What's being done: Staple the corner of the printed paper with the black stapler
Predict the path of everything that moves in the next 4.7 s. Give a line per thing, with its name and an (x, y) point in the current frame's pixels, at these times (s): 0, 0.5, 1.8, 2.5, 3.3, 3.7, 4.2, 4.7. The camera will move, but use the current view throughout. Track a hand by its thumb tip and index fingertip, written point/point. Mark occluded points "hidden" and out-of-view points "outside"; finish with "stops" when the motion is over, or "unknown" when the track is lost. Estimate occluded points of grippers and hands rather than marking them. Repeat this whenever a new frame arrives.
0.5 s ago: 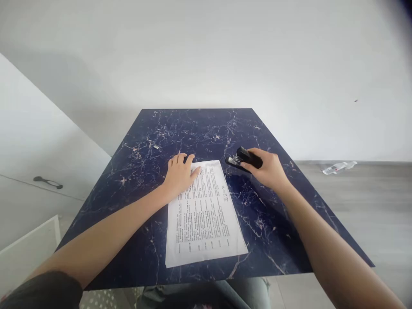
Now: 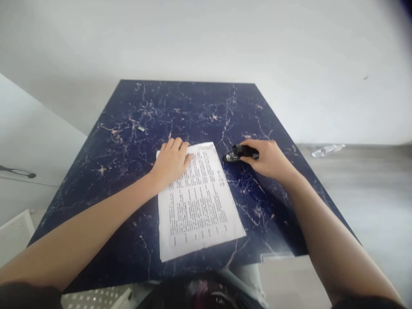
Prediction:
black stapler: (242, 154) (239, 155) (232, 154) (231, 154) (227, 153) (226, 154) (226, 154) (231, 153)
left hand: (190, 154)/(188, 146) (190, 150)/(190, 143) (184, 145)/(188, 143) (186, 148)/(193, 145) stops
right hand: (243, 156)/(237, 150) (242, 159)/(235, 152) (230, 158)/(224, 152) (229, 156)/(223, 150) (229, 149)/(221, 147) (229, 150)/(219, 148) (230, 151)/(220, 147) (230, 138)/(225, 147)

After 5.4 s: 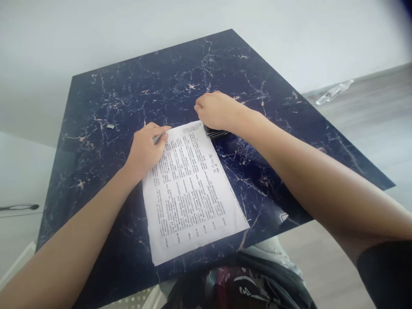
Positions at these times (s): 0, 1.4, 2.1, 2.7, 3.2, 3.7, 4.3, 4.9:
black stapler: (217, 130) (215, 133) (228, 125) (219, 130) (223, 127) (222, 128) (229, 123) (233, 121)
printed paper sheets: (189, 191) (190, 192) (190, 192) (188, 192) (189, 192) (187, 195) (185, 189) (181, 179)
left hand: (166, 135)/(175, 131) (165, 135)/(174, 132) (162, 135)/(173, 131) (163, 136)/(173, 132) (162, 136)/(173, 132) (183, 149)/(193, 142) (181, 156)/(188, 146) (184, 156)/(183, 135)
right hand: (192, 111)/(196, 118) (192, 116)/(196, 119) (192, 123)/(194, 123) (199, 103)/(206, 114) (208, 104)/(216, 116) (211, 105)/(216, 116) (236, 139)/(230, 125) (245, 131)/(237, 121)

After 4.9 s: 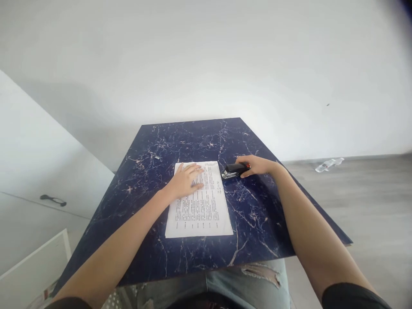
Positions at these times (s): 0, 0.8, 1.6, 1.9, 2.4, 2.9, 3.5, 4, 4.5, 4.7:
black stapler: (236, 170) (224, 160) (200, 176) (201, 176) (202, 175) (201, 175) (204, 171) (192, 172) (201, 169) (197, 174)
left hand: (203, 184)/(204, 172) (188, 176)/(196, 170) (181, 173)/(188, 168) (183, 167)/(186, 164) (170, 159)/(182, 160) (166, 159)/(178, 161) (164, 159)/(175, 158) (173, 161)/(182, 162) (169, 168)/(168, 166) (173, 172)/(176, 167)
right hand: (243, 177)/(239, 170) (230, 165)/(228, 158) (210, 177)/(208, 167) (211, 165)/(206, 168) (210, 167)/(206, 168) (208, 167)/(206, 167) (206, 173)/(206, 168) (206, 179)/(193, 175) (204, 174)/(205, 168) (201, 178)/(202, 172)

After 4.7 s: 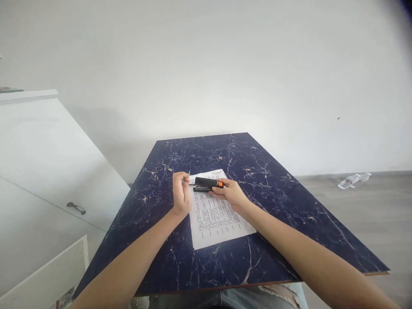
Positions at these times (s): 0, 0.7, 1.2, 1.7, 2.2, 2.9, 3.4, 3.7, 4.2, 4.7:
small strip of staples: hidden hidden hidden hidden hidden hidden hidden hidden (183, 171) (194, 178)
small strip of staples: hidden hidden hidden (231, 168) (250, 167) hidden hidden hidden (248, 163) (248, 163)
left hand: (187, 181)/(189, 177) (202, 188)/(204, 181) (205, 193)/(214, 189) (174, 175)/(178, 173) (178, 178)/(176, 172) (172, 179)/(177, 176) (171, 178)/(175, 175) (171, 178)/(174, 175) (182, 173)/(183, 170) (196, 178)/(196, 178)
right hand: (212, 189)/(213, 182) (206, 192)/(206, 182) (210, 189)/(210, 185) (232, 169)/(236, 172) (254, 169)/(251, 170) (249, 169)/(247, 164) (248, 170)/(244, 166) (237, 168)/(233, 167) (213, 188)/(204, 179) (218, 184)/(210, 176)

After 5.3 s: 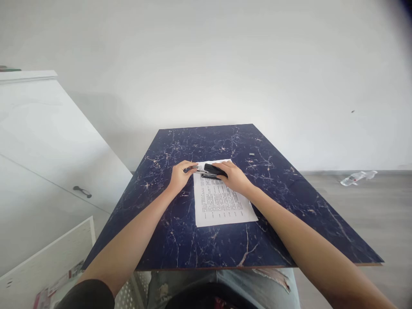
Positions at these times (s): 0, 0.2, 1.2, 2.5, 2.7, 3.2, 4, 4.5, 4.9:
black stapler: (214, 172) (214, 172) (215, 171) (216, 172) (216, 171) (216, 171) (215, 172) (214, 172) (236, 158)
left hand: (198, 168)/(198, 165) (197, 167)/(198, 165) (197, 171)/(199, 170) (202, 181)/(205, 170) (202, 180)/(203, 170) (202, 178)/(204, 171) (198, 173)/(200, 171) (195, 171)/(193, 166) (201, 176)/(193, 164)
right hand: (220, 174)/(211, 165) (220, 174)/(211, 165) (220, 174)/(211, 165) (219, 177)/(218, 157) (219, 177)/(219, 155) (218, 178)/(216, 159) (219, 177)/(216, 170) (217, 176)/(211, 166) (238, 162)/(235, 152)

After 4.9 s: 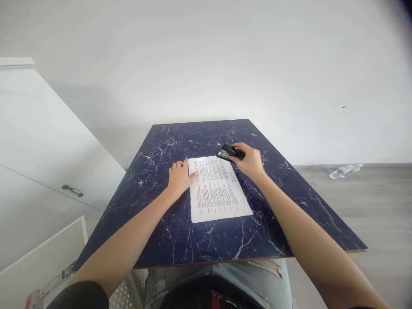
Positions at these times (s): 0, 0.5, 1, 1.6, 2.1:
black stapler: (231, 154) (244, 157) (237, 161) (235, 161) (233, 163)
printed paper sheets: (216, 189) (208, 186) (204, 184) (203, 181) (204, 180)
left hand: (196, 172)/(188, 160) (189, 170)/(190, 165) (187, 168)/(190, 166) (187, 164)/(189, 162) (186, 165)/(189, 162)
right hand: (234, 157)/(231, 147) (248, 160)/(245, 151) (242, 165)/(234, 158) (239, 165)/(233, 159) (238, 167)/(231, 162)

